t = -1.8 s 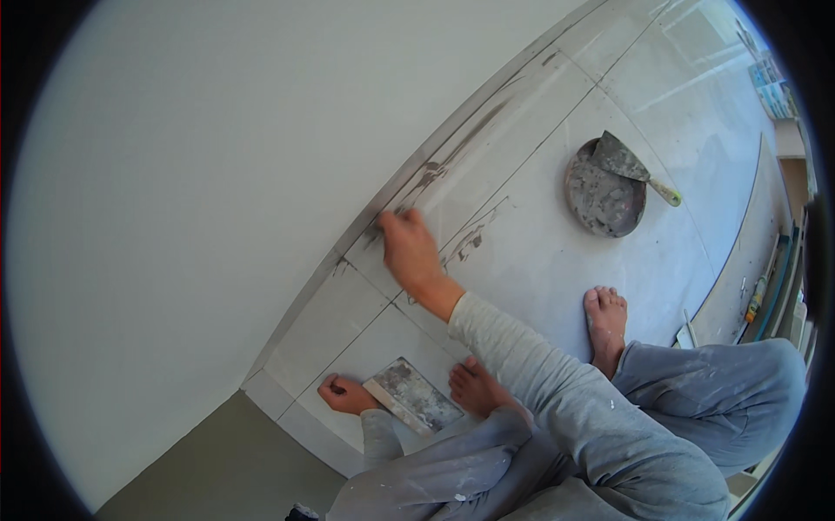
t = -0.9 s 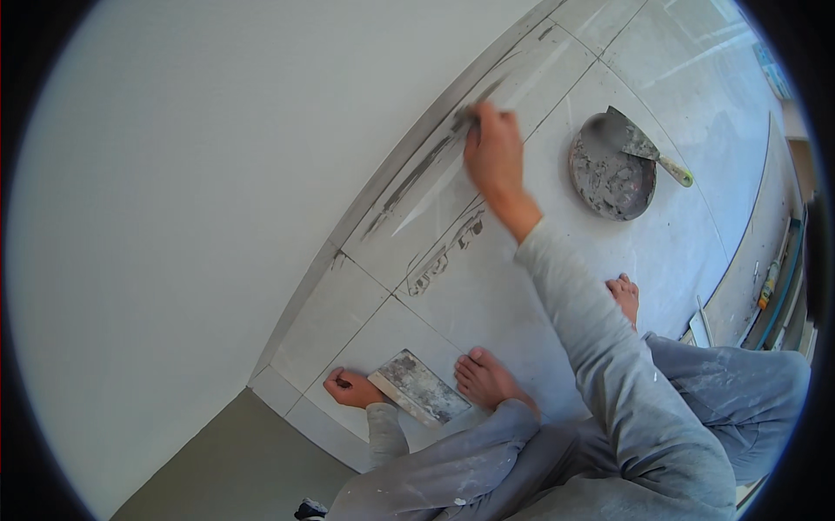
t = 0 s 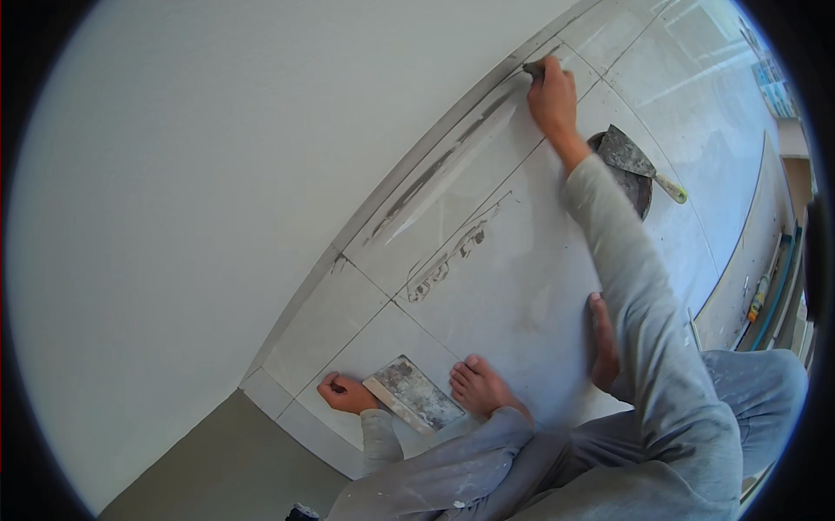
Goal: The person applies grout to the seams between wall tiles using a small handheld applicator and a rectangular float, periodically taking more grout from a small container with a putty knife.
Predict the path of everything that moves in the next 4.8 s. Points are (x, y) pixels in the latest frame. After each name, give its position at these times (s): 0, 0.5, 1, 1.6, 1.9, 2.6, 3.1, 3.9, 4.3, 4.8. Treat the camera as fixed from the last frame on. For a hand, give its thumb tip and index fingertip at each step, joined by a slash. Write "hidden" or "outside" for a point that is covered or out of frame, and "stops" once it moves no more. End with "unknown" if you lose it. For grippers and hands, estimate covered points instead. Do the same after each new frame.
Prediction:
small gray grout applicator: (534, 69) (378, 214) (339, 296) (368, 261) (368, 265) (393, 282) (389, 296) (382, 303) (386, 293) (409, 303)
right hand: (530, 83)/(527, 70) (392, 226)/(385, 215) (354, 292)/(338, 288) (379, 250)/(369, 256) (384, 252)/(369, 265) (411, 264)/(401, 283) (410, 276)/(394, 296) (405, 296)/(397, 303) (407, 286)/(400, 291) (413, 291)/(407, 298)

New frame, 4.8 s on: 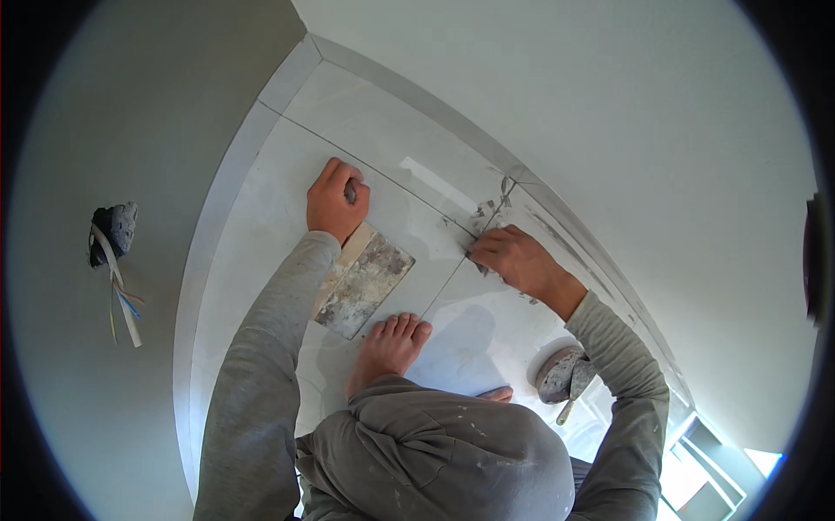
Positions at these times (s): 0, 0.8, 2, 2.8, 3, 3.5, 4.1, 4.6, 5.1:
small gray grout applicator: (475, 257) (464, 229) (501, 188) (482, 247) (501, 178) (481, 233) (469, 264) (477, 256) (520, 268)
right hand: (493, 263)/(480, 254) (488, 242)/(472, 230) (510, 209)/(504, 186) (501, 251)/(487, 233) (513, 202)/(505, 183) (499, 254)/(484, 235) (486, 268)/(475, 261) (489, 265)/(479, 254) (526, 286)/(515, 270)

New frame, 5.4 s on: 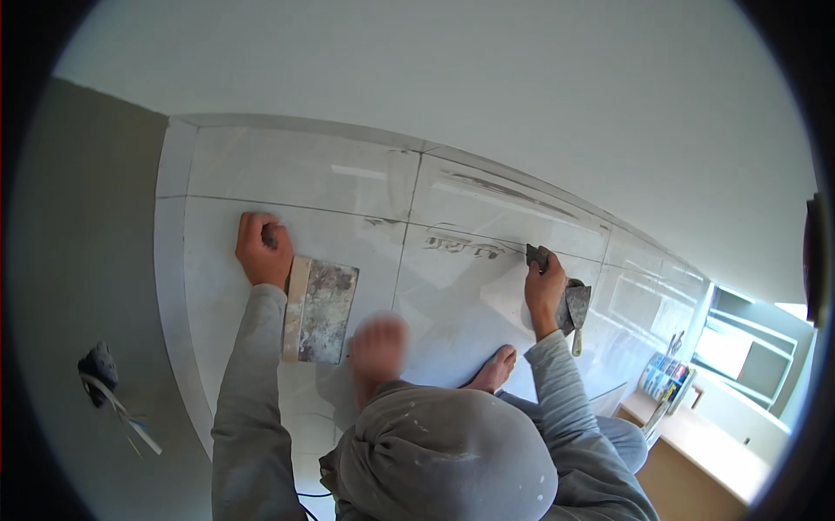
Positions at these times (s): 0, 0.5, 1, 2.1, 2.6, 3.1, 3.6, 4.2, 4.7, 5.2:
small gray grout applicator: (536, 257) (443, 241) (434, 185) (430, 167) (426, 168) (433, 171) (444, 171) (437, 172) (433, 167) (441, 166)
right hand: (532, 263)/(539, 248) (441, 253)/(447, 232) (435, 191)/(431, 190) (443, 167)/(435, 166) (437, 166)/(431, 165) (443, 171)/(435, 172) (454, 171)/(443, 171) (445, 177)/(439, 174) (436, 162)/(432, 159) (449, 166)/(440, 163)

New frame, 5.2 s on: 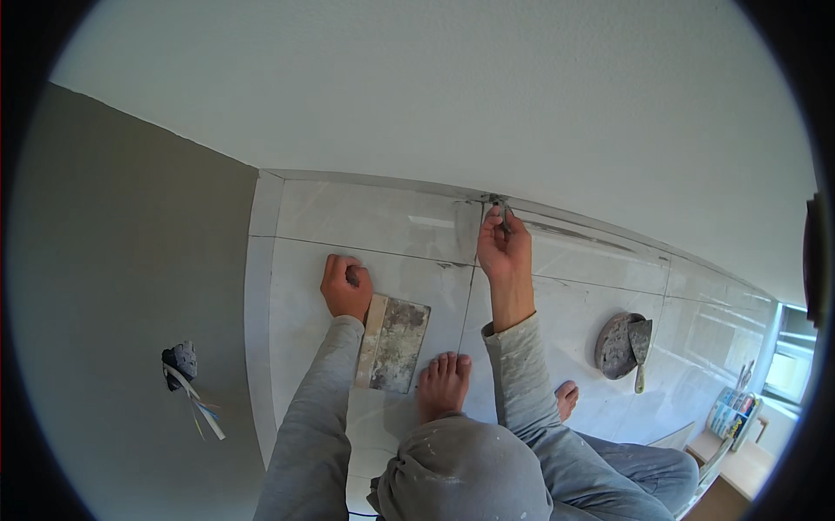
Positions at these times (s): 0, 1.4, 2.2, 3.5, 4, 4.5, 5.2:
small gray grout applicator: (501, 212) (502, 213) (499, 218) (491, 229) (442, 208) (409, 213) (454, 253)
right hand: (508, 212)/(500, 210) (506, 217)/(498, 213) (500, 217)/(498, 216) (490, 242)/(492, 223) (464, 218)/(445, 205) (439, 219)/(415, 208) (474, 259)/(455, 249)

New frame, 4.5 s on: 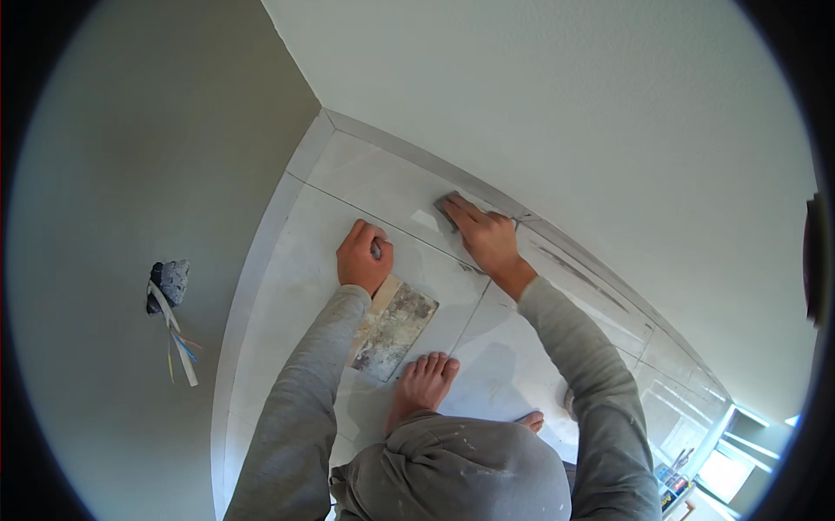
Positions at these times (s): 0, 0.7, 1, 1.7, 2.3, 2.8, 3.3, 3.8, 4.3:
small gray grout applicator: (447, 207) (476, 260) (455, 265) (431, 252) (439, 254) (543, 306) (596, 401) (571, 396) (572, 392)
rectangular float with wooden grip: (393, 328) (393, 328) (393, 328) (395, 315) (354, 331) (299, 360) (306, 354) stops
left hand: (379, 240)/(381, 240) (381, 238)/(382, 239) (379, 241)/(381, 241) (428, 349)/(399, 307) (366, 353)/(341, 329) (312, 370)/(287, 350) (490, 338)/(501, 329) (545, 402)/(555, 383) (544, 396)/(550, 377)
right hand: (474, 223)/(456, 205) (492, 272)/(480, 256) (477, 272)/(461, 264) (456, 259)/(441, 260) (460, 262)/(446, 265) (557, 312)/(544, 301) (594, 406)/(594, 409) (570, 401)/(579, 392) (570, 398)/(570, 392)

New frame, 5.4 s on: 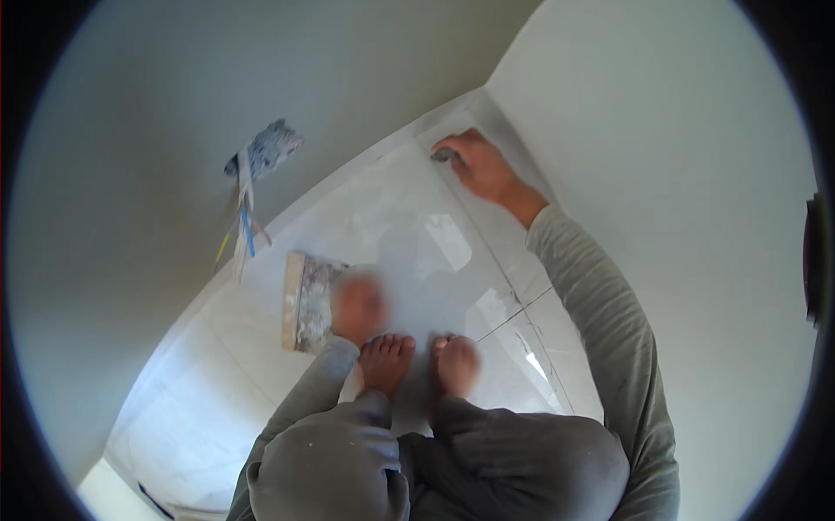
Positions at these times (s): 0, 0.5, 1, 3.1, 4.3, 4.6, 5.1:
small gray grout applicator: (442, 155) (432, 167) (479, 239) (490, 262) (525, 301) (464, 221) (486, 238)
right hand: (457, 166)/(438, 155) (448, 173)/(430, 164) (494, 249)/(476, 239) (502, 282)/(490, 269) (534, 315)/(521, 305) (484, 236)/(467, 226) (494, 255)/(483, 246)

